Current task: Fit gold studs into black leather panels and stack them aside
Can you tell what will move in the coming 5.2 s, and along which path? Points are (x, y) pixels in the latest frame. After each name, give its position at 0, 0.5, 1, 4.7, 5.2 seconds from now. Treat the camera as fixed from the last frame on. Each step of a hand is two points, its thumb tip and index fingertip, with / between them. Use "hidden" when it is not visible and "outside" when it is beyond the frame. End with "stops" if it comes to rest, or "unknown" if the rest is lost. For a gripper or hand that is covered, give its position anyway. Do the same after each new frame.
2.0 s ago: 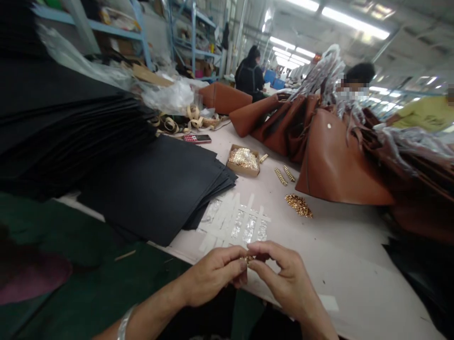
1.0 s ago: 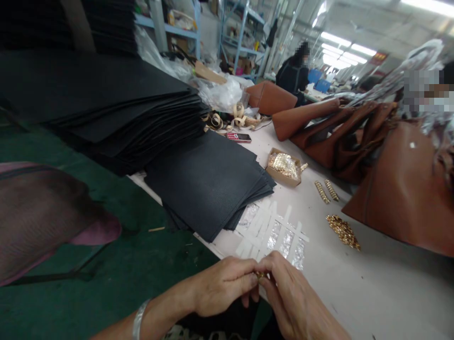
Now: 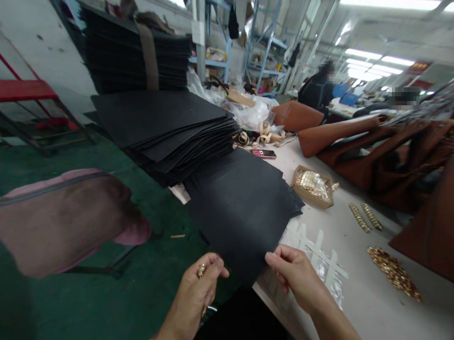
handful of gold studs: (202, 271) (255, 297) (274, 299) hidden outside
black leather panel: (241, 215) (310, 306) (324, 311) hidden (337, 296)
left hand: (222, 257)/(220, 272) (284, 303)/(262, 318) (304, 308)/(290, 307) unknown
right hand: (265, 253)/(277, 269) outside (317, 303)/(312, 293) (405, 291)/(386, 280) (412, 301)/(401, 294)

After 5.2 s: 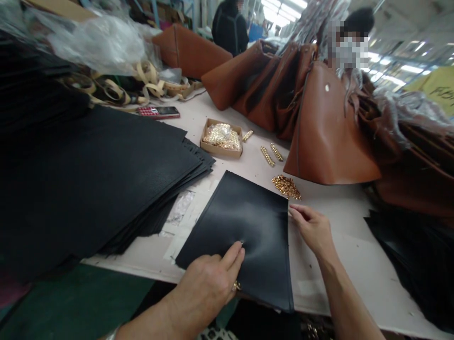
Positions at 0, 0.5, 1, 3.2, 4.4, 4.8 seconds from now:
handful of gold studs: (236, 285) (239, 287) (240, 288) (238, 294) (136, 296) (84, 312)
black leather panel: (241, 238) (242, 239) (241, 237) (354, 275) (349, 270) (349, 270)
small gold stud backing: (289, 212) (250, 244) (243, 247) (352, 275) hidden hidden
left hand: (229, 283)/(244, 254) (230, 278)/(243, 258) (232, 278)/(244, 260) (249, 301)/(252, 310) (153, 294)/(143, 320) (131, 298)/(143, 325)
right hand: (291, 210)/(288, 207) (251, 246)/(249, 244) (244, 247)/(241, 250) (391, 294)/(397, 284) (135, 287)/(150, 290) (124, 294)/(134, 296)

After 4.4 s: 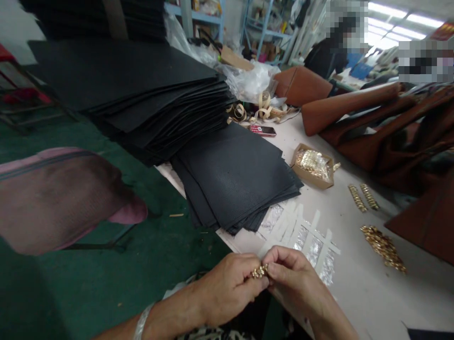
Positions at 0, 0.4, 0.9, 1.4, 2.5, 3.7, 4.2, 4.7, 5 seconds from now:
handful of gold studs: (259, 272) (229, 261) (195, 249) (200, 248) (253, 273) hidden (303, 319) (300, 316) (302, 323)
black leather panel: (234, 172) (234, 172) (233, 171) (252, 216) (302, 290) hidden (309, 261) (303, 261) (310, 263)
gold stud: hidden (265, 270) hidden hidden (294, 277) hidden hidden hidden hidden
left hand: (268, 279)/(260, 295) (265, 273)/(263, 299) (213, 236)/(218, 235) (221, 238)/(213, 249) (284, 280)/(272, 287) unknown
right hand: (269, 267)/(268, 274) (269, 269)/(267, 273) (253, 177)/(248, 175) (283, 243)/(272, 239) (295, 276)/(290, 273) unknown

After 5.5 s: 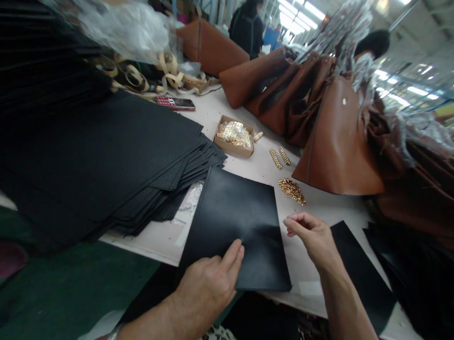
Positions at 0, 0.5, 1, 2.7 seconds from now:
handful of gold studs: (216, 283) (203, 279) (191, 275) hidden
black leather panel: (240, 234) (238, 233) (237, 231) (339, 274)
small gold stud backing: (287, 221) (241, 245) (240, 245) (335, 272)
right hand: (283, 220)/(285, 223) (244, 245)/(239, 249) (242, 242)/(242, 249) (378, 300)/(377, 287)

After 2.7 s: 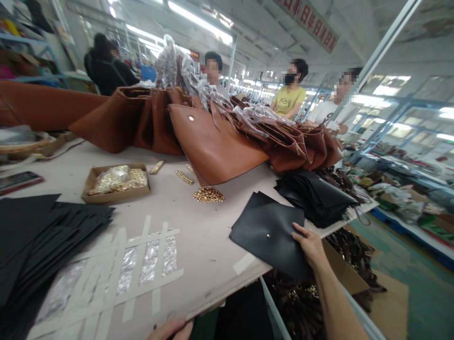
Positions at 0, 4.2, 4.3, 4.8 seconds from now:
black leather panel: (25, 236) (25, 236) (25, 236) outside
right hand: (291, 232)/(291, 223) outside outside outside

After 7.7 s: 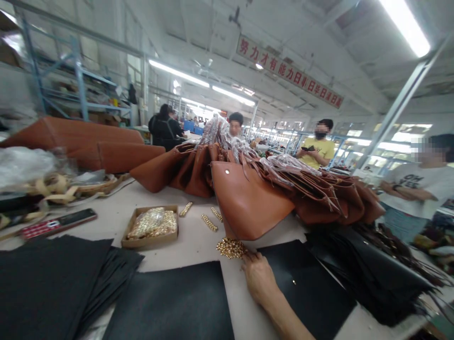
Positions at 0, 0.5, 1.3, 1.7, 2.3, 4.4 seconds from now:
black leather panel: hidden outside outside outside outside (309, 299)
small gold stud backing: hidden (221, 309) outside outside outside (301, 292)
right hand: (246, 267)/(241, 260) (217, 316)/(218, 310) outside outside outside (339, 302)/(342, 290)

